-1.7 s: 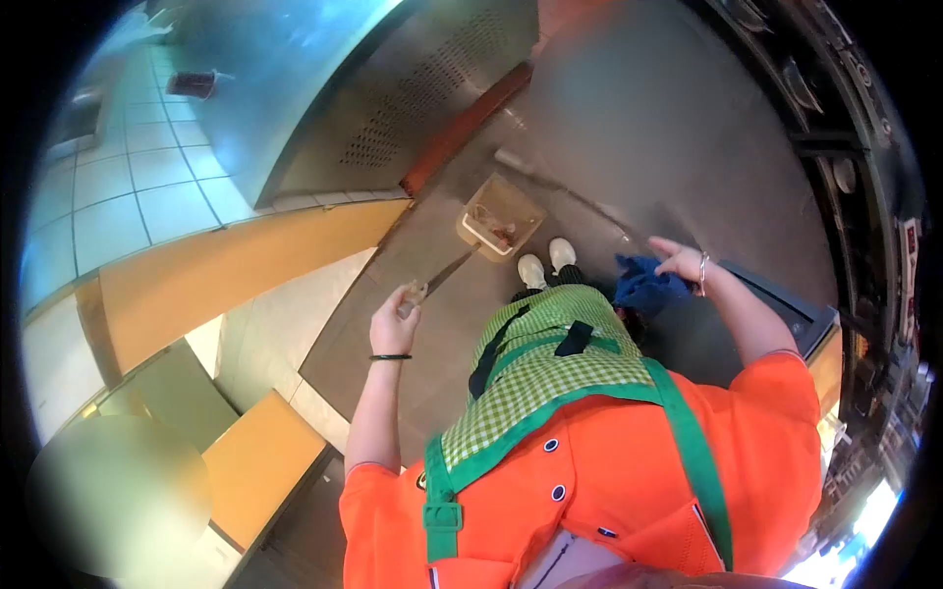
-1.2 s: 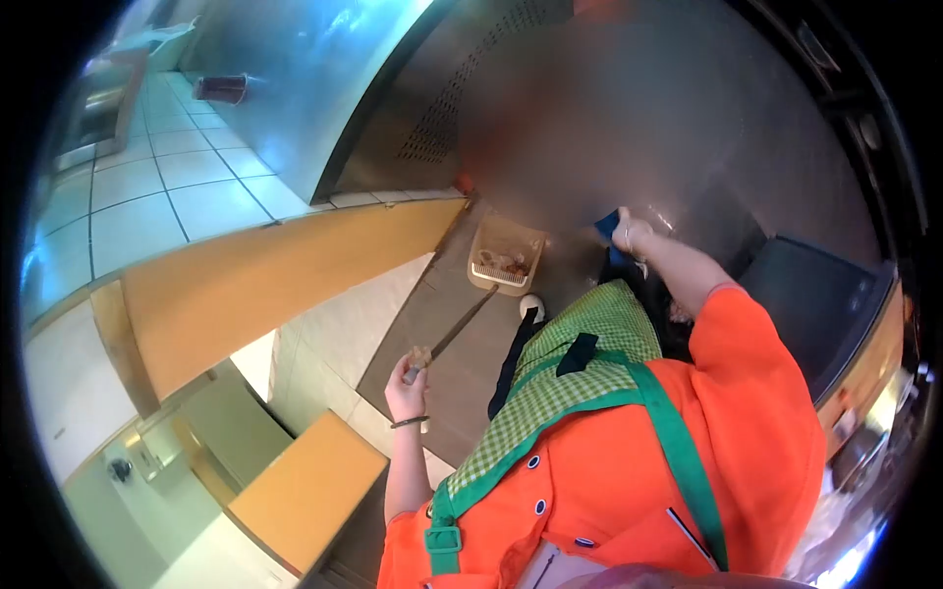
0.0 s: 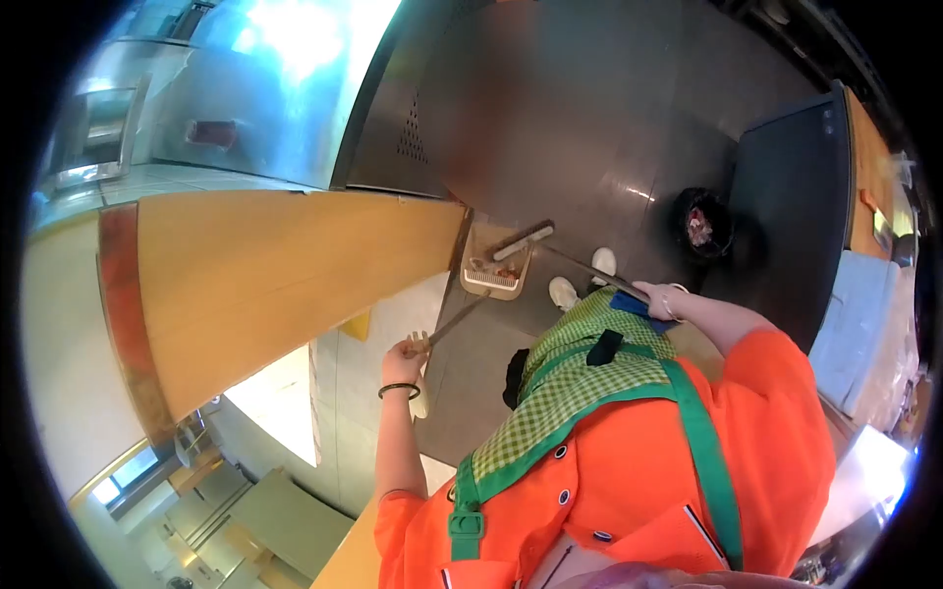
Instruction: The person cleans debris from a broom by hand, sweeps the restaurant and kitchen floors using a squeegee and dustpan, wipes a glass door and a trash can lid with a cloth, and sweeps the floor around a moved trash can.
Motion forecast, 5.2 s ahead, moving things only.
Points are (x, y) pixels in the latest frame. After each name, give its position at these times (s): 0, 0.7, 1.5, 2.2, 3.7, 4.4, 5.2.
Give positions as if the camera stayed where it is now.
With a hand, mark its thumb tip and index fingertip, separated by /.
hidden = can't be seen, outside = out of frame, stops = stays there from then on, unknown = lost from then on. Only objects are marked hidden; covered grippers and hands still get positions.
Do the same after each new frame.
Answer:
beige long-handled dustpan: (495, 265) (579, 148) (685, 11) outside (704, 32) (768, 138) (779, 137)
long-handled floor squeegee: (557, 253) (678, 196) (737, 52) (718, 72) (630, 106) (638, 110) (620, 141)
blue cloth: (634, 305) (677, 280) (734, 84) (741, 140) (583, 125) hidden hidden
left hand: (423, 353)/(413, 343) (451, 257)/(446, 245) outside outside outside outside/(603, 10) (604, 11)/(605, 22)
right hand: (657, 318)/(640, 291) (682, 280)/(689, 265) (738, 86)/(741, 84) (731, 130)/(732, 125) (590, 107)/(584, 126) (566, 116)/(561, 132) (549, 150)/(554, 165)

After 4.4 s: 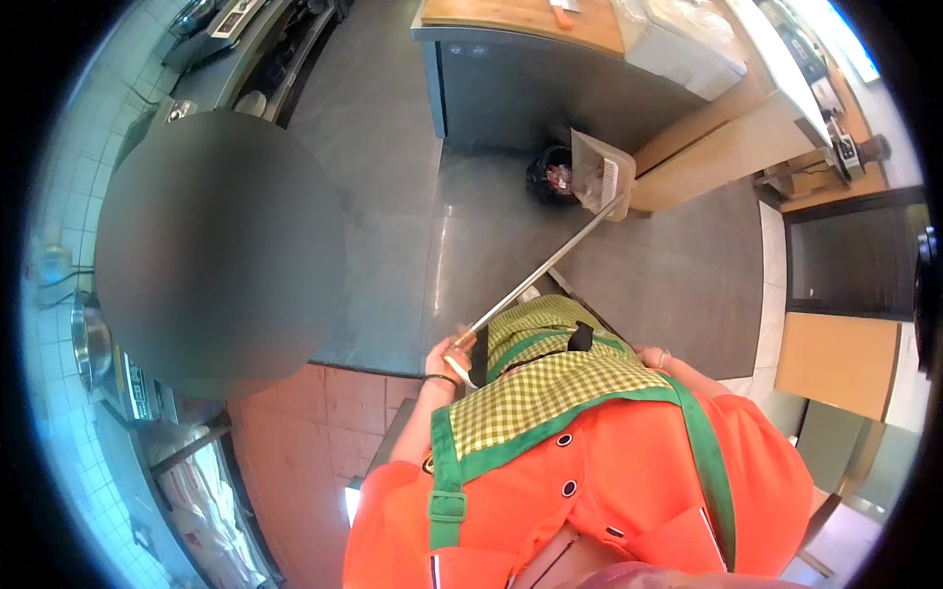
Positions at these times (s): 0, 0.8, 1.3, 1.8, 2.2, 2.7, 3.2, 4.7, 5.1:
beige long-handled dustpan: (603, 177) (584, 156) (595, 155) (590, 159) (584, 141) (590, 145) (588, 165) (510, 209) (577, 161)
long-handled floor squeegee: (569, 290) (587, 300) (590, 299) (594, 299) (592, 296) (612, 277) (624, 212) (598, 299) (553, 340)
blue cloth: hidden hidden hidden hidden hidden hidden (608, 258) (548, 392) (548, 402)
left hand: (446, 337)/(459, 332) (468, 332)/(481, 330) (471, 341)/(484, 342) (477, 344)/(491, 339) (462, 352)/(480, 352) (452, 342)/(471, 341) (342, 323)/(356, 314) (336, 171)/(348, 168) (323, 225)/(336, 228)
right hand: (625, 358)/(620, 355) (633, 360)/(628, 351) (632, 358)/(632, 350) (639, 362)/(635, 353) (636, 359)/(632, 349) (637, 346)/(638, 333) (618, 264)/(621, 264) (564, 389)/(582, 378) (555, 406)/(559, 402)

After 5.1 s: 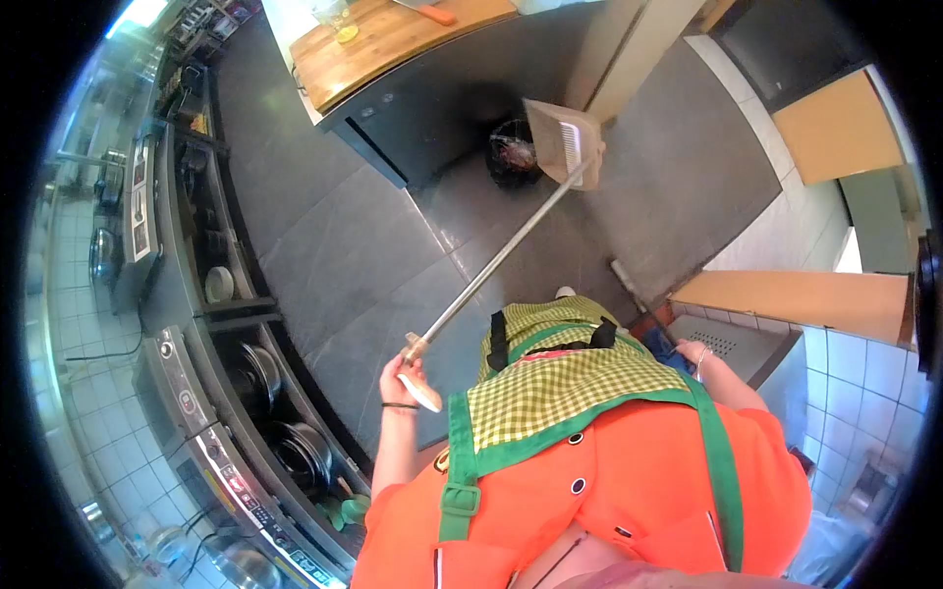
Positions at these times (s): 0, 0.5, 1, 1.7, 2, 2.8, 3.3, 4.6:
beige long-handled dustpan: (566, 144) (529, 138) (548, 149) (531, 263) (505, 265) (461, 291) (499, 304) (201, 238)
long-handled floor squeegee: (637, 299) (568, 267) (622, 274) (607, 255) (542, 271) (469, 293) (498, 231) hidden
blue cloth: (665, 350) (666, 347) (667, 342) (656, 297) (612, 304) (545, 309) (498, 269) (293, 191)
left hand: (398, 356)/(410, 349) (440, 356)/(454, 359) (414, 370)/(425, 366) (500, 322)/(498, 302) (513, 308)/(514, 293) (478, 318)/(485, 297) (494, 287)/(492, 287) (188, 310)/(184, 307)
right hand: (673, 351)/(672, 343) (654, 358)/(647, 342) (661, 334)/(662, 321) (669, 278)/(660, 291) (604, 288)/(605, 297) (522, 300)/(513, 313) (518, 313)/(495, 282) (299, 176)/(294, 178)

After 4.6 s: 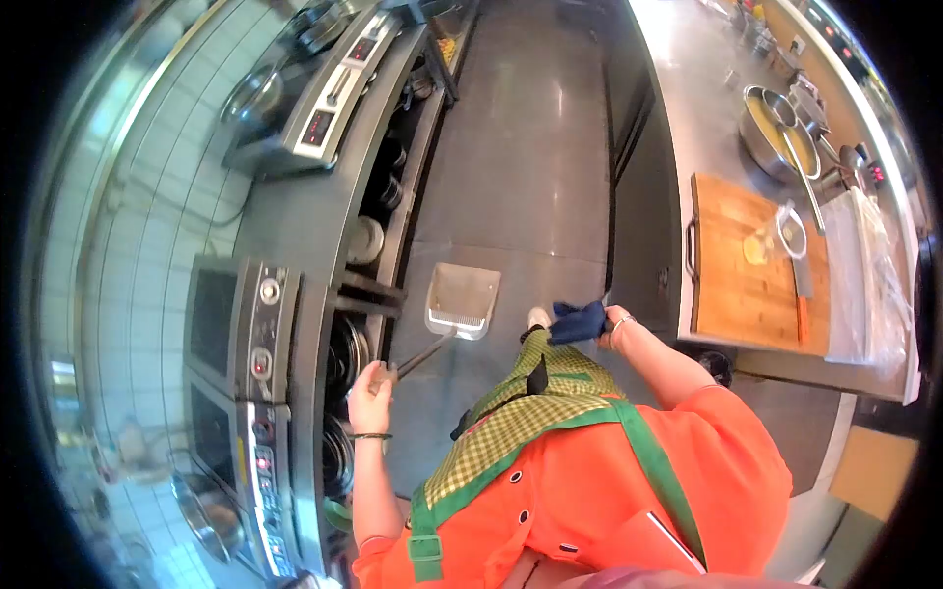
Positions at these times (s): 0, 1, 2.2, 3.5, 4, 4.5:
beige long-handled dustpan: (461, 302) (495, 23) outside outside outside outside
long-handled floor squeegee: hidden hidden (562, 3) outside outside (530, 0)
blue cloth: (578, 322) (562, 94) (562, 8) (503, 9) outside (531, 12)
left hand: (389, 383)/(379, 364) (424, 28)/(421, 27) outside outside outside outside
right hand: (594, 313)/(591, 314) (568, 90)/(566, 86) (562, 2)/(570, 11) (506, 6)/(509, 7) outside (533, 3)/(551, 12)

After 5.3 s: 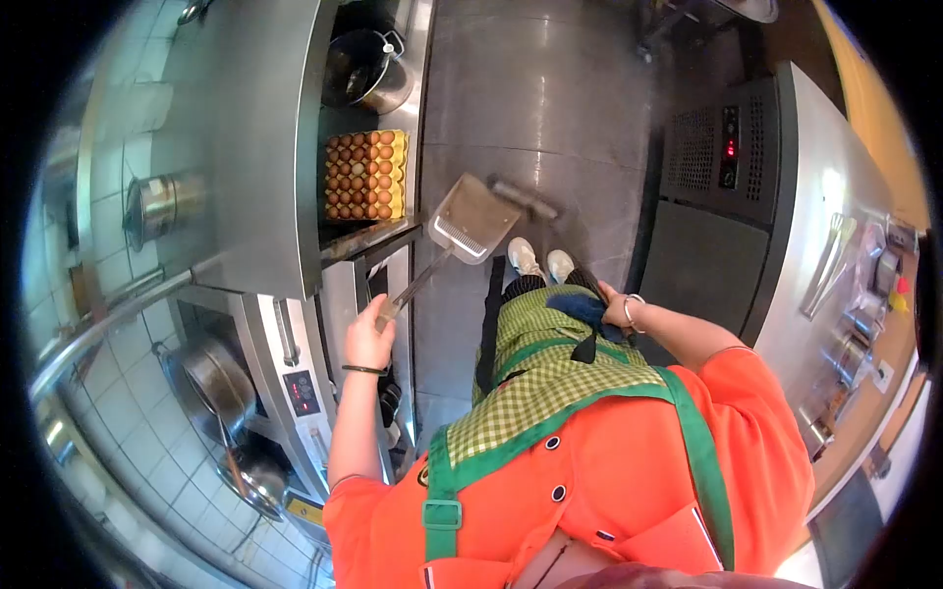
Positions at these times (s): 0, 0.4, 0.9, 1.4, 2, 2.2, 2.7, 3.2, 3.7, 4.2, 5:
beige long-handled dustpan: (473, 219) (481, 243) (473, 323) (479, 387) (477, 406) (480, 411) (483, 438) (457, 494) (467, 518) (473, 523) (491, 538)
long-handled floor squeegee: (548, 225) (554, 135) (501, 245) (626, 294) (535, 379) (549, 333) (531, 413) (476, 368) (463, 480) (452, 478) (479, 436)
blue cloth: (582, 309) (640, 222) (605, 286) (600, 356) (591, 423) (622, 382) (607, 429) (494, 391) (530, 488) (516, 479) (541, 423)
left hand: (391, 323)/(383, 297) (418, 371)/(403, 348) (438, 442)/(420, 430) (427, 461)/(418, 446) (427, 461)/(418, 446) (433, 470)/(424, 455) (461, 491)/(448, 480) (478, 550)/(466, 547) (490, 551)/(483, 549) (504, 552)/(497, 551) (530, 558)/(526, 558)
right hand: (606, 315)/(599, 283) (622, 203)/(604, 167) (593, 314)/(572, 286) (633, 367)/(644, 342) (594, 424)/(589, 395) (627, 388)/(616, 356) (612, 436)/(602, 408) (500, 395)/(500, 392) (527, 491)/(525, 481) (507, 485)/(488, 469) (546, 428)/(545, 425)

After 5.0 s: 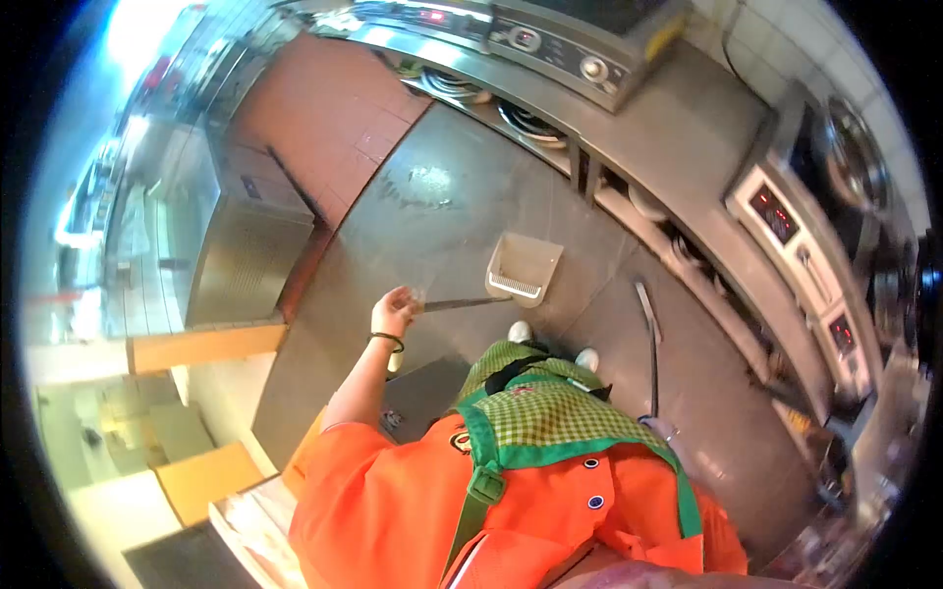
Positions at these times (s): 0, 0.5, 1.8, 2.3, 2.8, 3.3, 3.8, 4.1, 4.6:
beige long-handled dustpan: (523, 269) (376, 179) (252, 84) (243, 70) (230, 65) (231, 62) (224, 71) (220, 71) (200, 65)
long-handled floor squeegee: (651, 339) (566, 260) (322, 67) (295, 44) (282, 38) (264, 39) (238, 55) (231, 58) (229, 58)
blue cloth: (653, 427) (563, 276) (319, 79) (287, 57) (278, 47) (263, 44) (248, 45) (240, 48) (236, 47)
left hand: (413, 305)/(406, 289) (321, 252)/(316, 244) (227, 117)/(224, 118) (217, 97)/(215, 99) (216, 82)/(215, 84) (220, 76)/(217, 80) (225, 76)/(224, 81) (222, 73)/(223, 75) (209, 61)/(208, 65)
right hand: (640, 427)/(636, 424) (569, 282)/(565, 288) (321, 74)/(319, 74) (289, 55)/(285, 55) (279, 43)/(277, 45) (264, 43)/(262, 46) (248, 43)/(248, 46) (239, 46)/(240, 48) (234, 49)/(235, 49)

